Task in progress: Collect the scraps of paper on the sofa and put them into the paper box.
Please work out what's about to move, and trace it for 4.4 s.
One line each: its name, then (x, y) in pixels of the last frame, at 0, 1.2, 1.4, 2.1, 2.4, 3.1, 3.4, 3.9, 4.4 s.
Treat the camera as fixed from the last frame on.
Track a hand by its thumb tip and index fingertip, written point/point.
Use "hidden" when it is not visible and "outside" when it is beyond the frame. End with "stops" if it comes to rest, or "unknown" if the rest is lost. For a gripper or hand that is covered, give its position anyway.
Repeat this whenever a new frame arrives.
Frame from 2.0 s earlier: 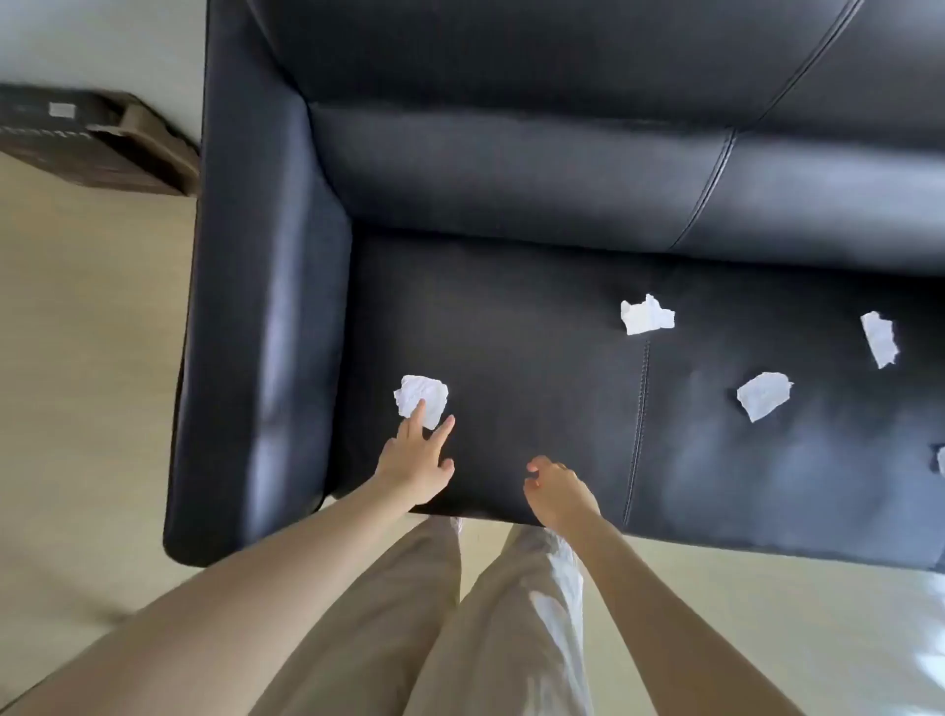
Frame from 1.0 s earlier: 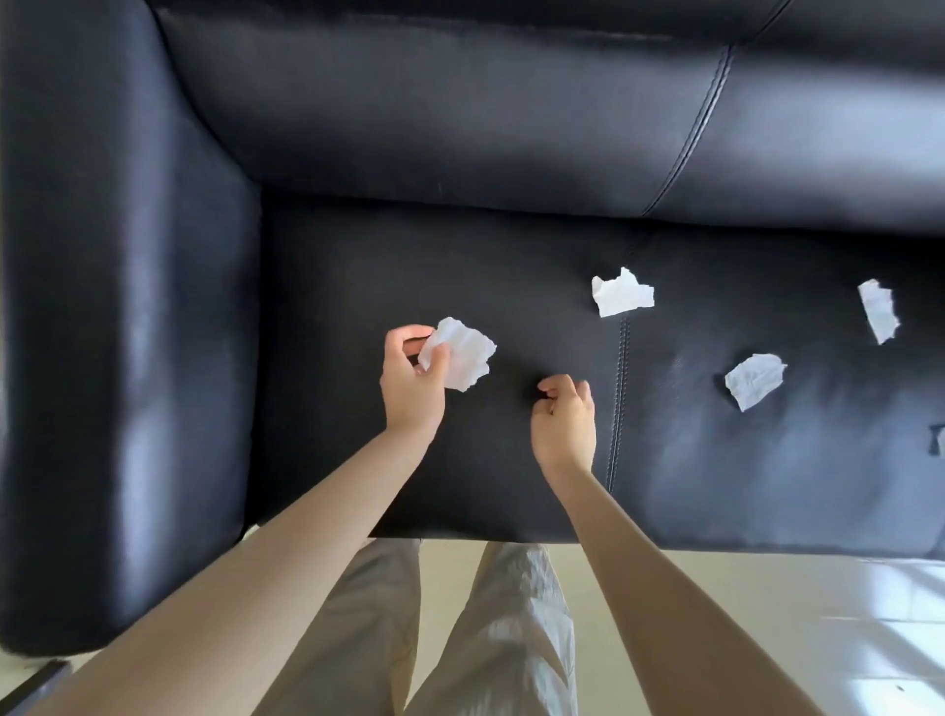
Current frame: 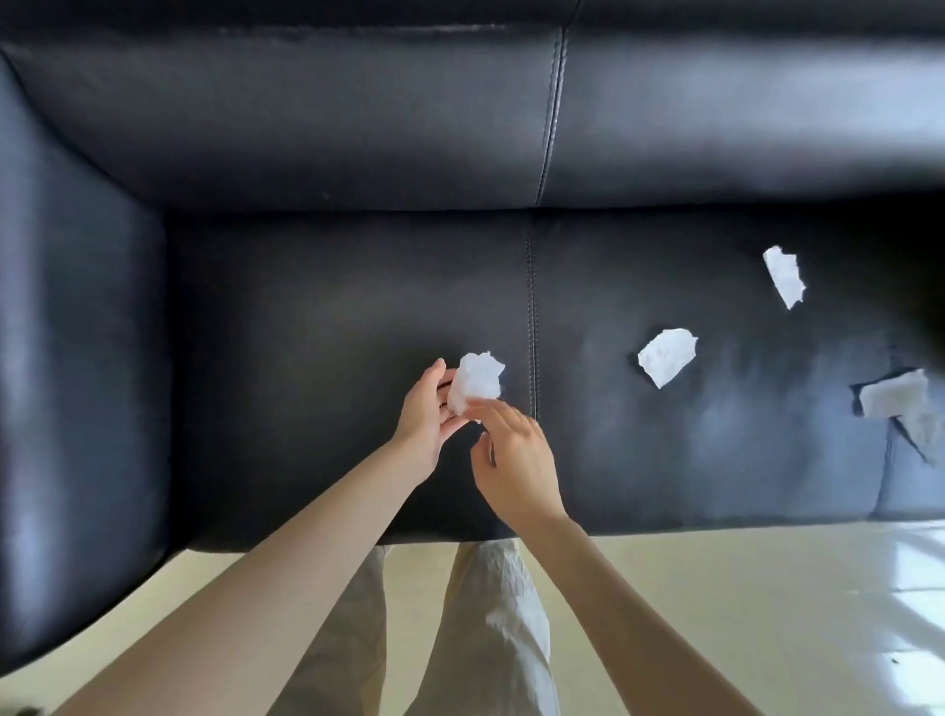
white paper scrap: (464, 393) (567, 374) (575, 385) (572, 398) (550, 400) (784, 400) (765, 391) (742, 395) (743, 410)
white paper scrap: (667, 356) (659, 339) (579, 360) hidden hidden hidden hidden hidden hidden
white paper scrap: (893, 394) (893, 394) (893, 394) (893, 394) (893, 394) (909, 396) (862, 365) (722, 377) hidden
white paper scrap: (924, 433) (924, 433) (924, 433) (924, 433) (924, 433) (924, 433) (924, 433) (924, 433) (900, 433)
left hand: (445, 365)/(468, 372) (558, 378)/(538, 359) (555, 366)/(548, 366) (553, 403)/(549, 388) (537, 393)/(538, 392) (766, 406)/(766, 400) (750, 394)/(744, 385) (741, 408)/(730, 402) (734, 426)/(722, 408)
right hand: (491, 440)/(463, 409) (663, 401)/(651, 359) (617, 414)/(593, 388) (643, 453)/(634, 411) (663, 428)/(650, 401) (890, 450)/(897, 403) (861, 426)/(858, 377) (833, 436)/(818, 404) (874, 471)/(896, 419)

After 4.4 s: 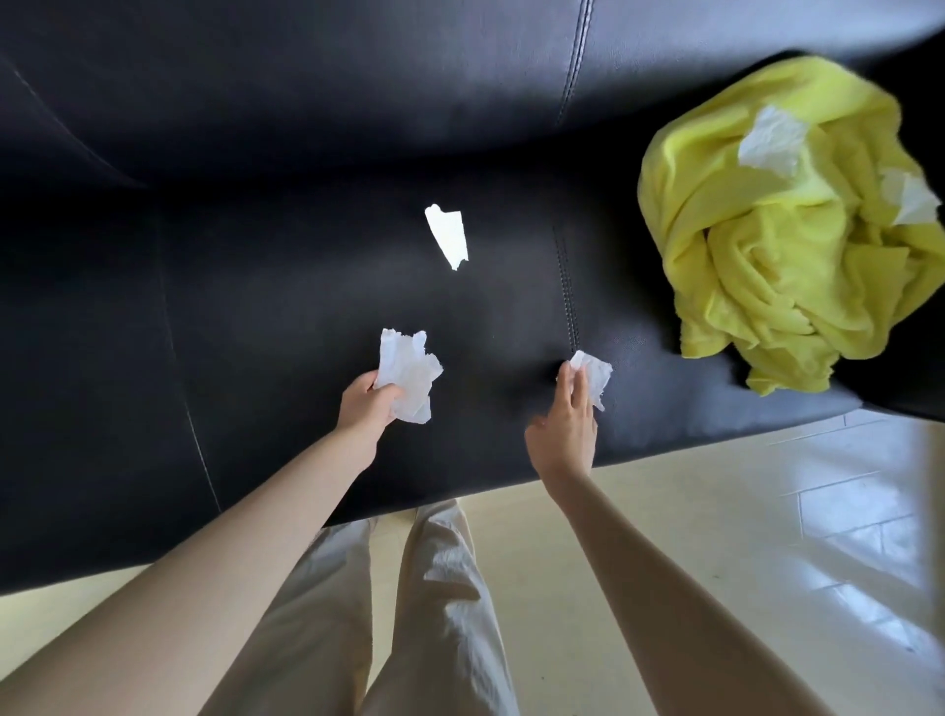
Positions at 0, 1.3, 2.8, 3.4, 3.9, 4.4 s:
white paper scrap: (408, 379) (341, 398) (416, 357) (547, 321) (725, 234) (692, 305)
left hand: (397, 397)/(401, 379) (327, 402)/(329, 398) (394, 363)/(405, 350) (547, 337)/(543, 310) (720, 258)/(724, 231) (688, 326)/(681, 301)
right hand: (546, 420)/(568, 365) (435, 325)/(433, 272) (499, 416)/(500, 382) (608, 341)/(588, 320) (818, 228)/(798, 191) (820, 224)/(812, 178)

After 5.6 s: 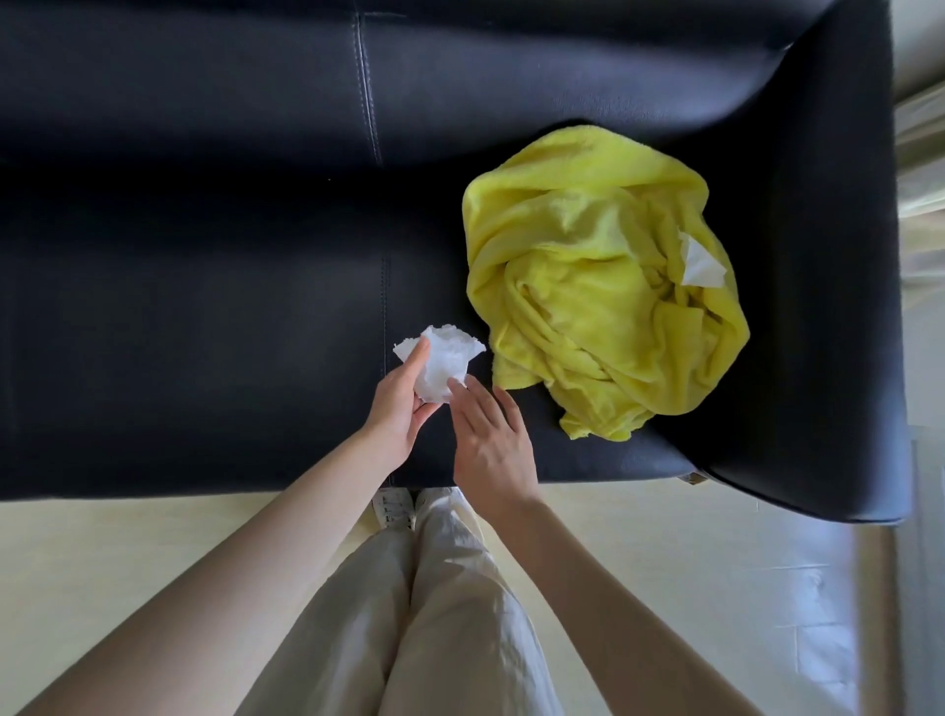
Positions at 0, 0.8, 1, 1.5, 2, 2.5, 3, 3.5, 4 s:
white paper scrap: (440, 360) (557, 313) (639, 311) (627, 330) (615, 353) (736, 365) (922, 378) (917, 444) (860, 428)
left hand: (427, 342)/(445, 352) (561, 326)/(558, 318) (630, 323)/(634, 311) (623, 338)/(614, 325) (624, 376)/(616, 359) (715, 369)/(722, 344) (907, 373)/(913, 366) (916, 412)/(909, 402) (853, 411)/(850, 389)
right hand: (475, 444)/(460, 404) (650, 356)/(644, 313) (695, 339)/(685, 299) (710, 344)/(707, 294) (676, 435)/(647, 414) (762, 360)/(748, 351) (934, 378)/(938, 375) (914, 455)/(914, 452) (861, 443)/(855, 443)

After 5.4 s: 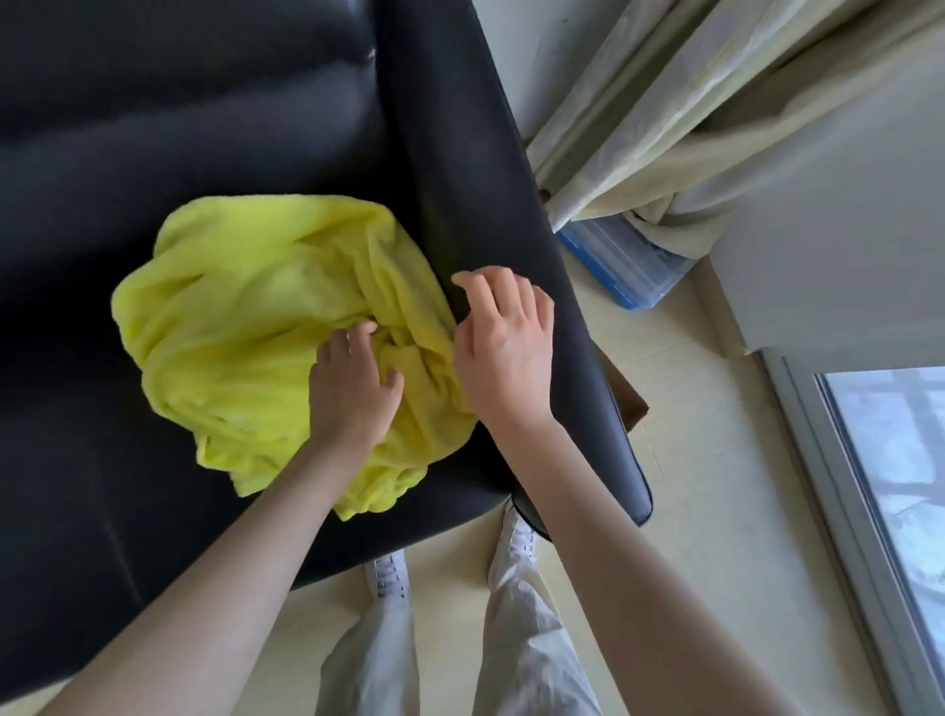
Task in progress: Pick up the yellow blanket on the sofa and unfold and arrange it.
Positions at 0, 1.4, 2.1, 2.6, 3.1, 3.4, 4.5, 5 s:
yellow blanket: (292, 340) (205, 379) hidden hidden hidden hidden hidden hidden
left hand: (390, 366)/(368, 325) outside unknown
right hand: (484, 317)/(466, 281) outside unknown

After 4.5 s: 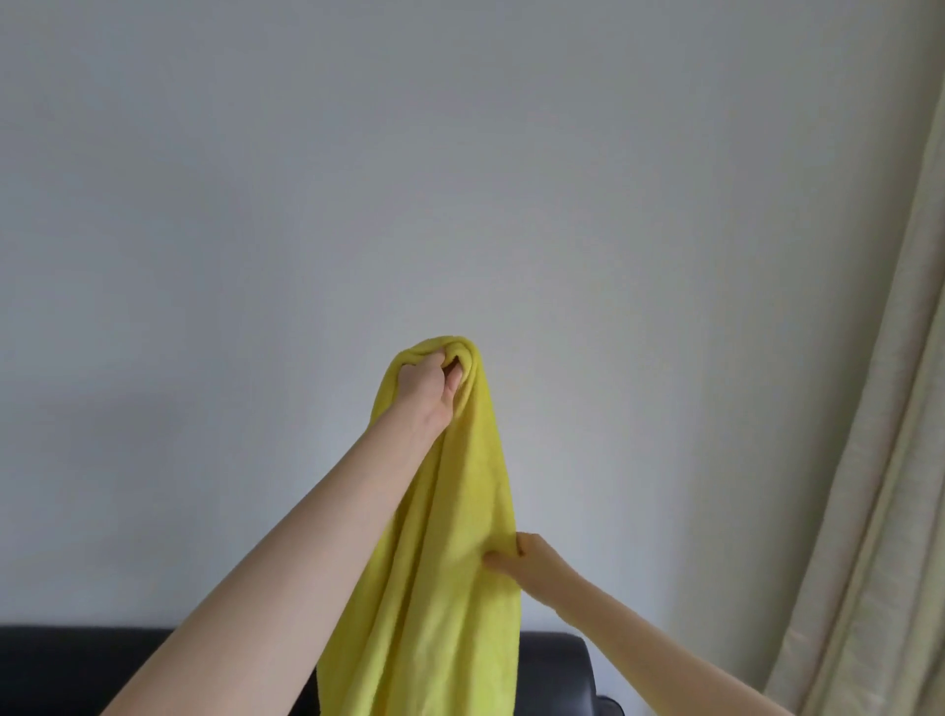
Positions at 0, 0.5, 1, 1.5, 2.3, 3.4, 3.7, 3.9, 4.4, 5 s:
yellow blanket: (431, 539) (538, 601) (522, 562) (492, 560) (500, 550) (466, 597) (483, 609) (500, 614) (531, 666) (501, 642)
left hand: (444, 351)/(450, 346) (476, 417)/(459, 452) (510, 478)/(499, 484) (460, 420)/(470, 424) (472, 453)/(477, 436) (450, 445)/(446, 438) (410, 510)/(411, 485) (382, 534)/(386, 517) (414, 504)/(403, 518) (491, 510)/(481, 518)
right hand: (484, 558)/(489, 554) (510, 409)/(503, 409) (551, 370)/(546, 365) (516, 477)/(507, 450) (545, 381)/(542, 400) (534, 456)/(528, 465) (570, 434)/(562, 420) (609, 428)/(610, 428) (598, 504)/(615, 507) (514, 500)/(522, 496)

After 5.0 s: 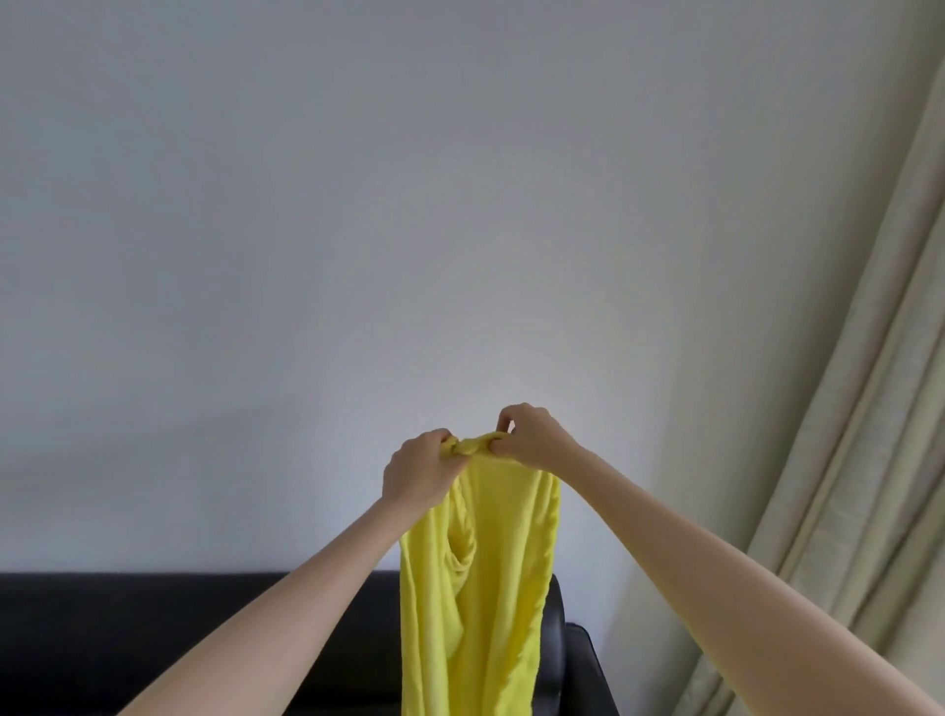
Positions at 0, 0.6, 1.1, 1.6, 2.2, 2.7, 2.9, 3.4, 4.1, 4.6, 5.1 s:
yellow blanket: (475, 579) (456, 532) (454, 564) (455, 616) (496, 583) (501, 580) (502, 581) (472, 571) (424, 563) (360, 581) (405, 582)
left hand: (467, 453)/(457, 462) (436, 381)/(435, 378) (352, 381)/(351, 382) (368, 481)/(356, 468) (442, 444)/(465, 433) (523, 466)/(501, 452) (496, 455)/(493, 455) (453, 415)/(442, 427) (318, 410)/(325, 422) (348, 405)/(361, 407) (387, 404)/(388, 412)
right hand: (491, 444)/(499, 440) (529, 456)/(535, 466) (508, 523)/(510, 512) (545, 498)/(560, 516) (525, 430)/(521, 422) (530, 428)/(528, 422) (530, 429)/(528, 426) (525, 531)/(528, 530) (520, 483)/(545, 490) (446, 543)/(453, 545) (443, 583)/(445, 580)

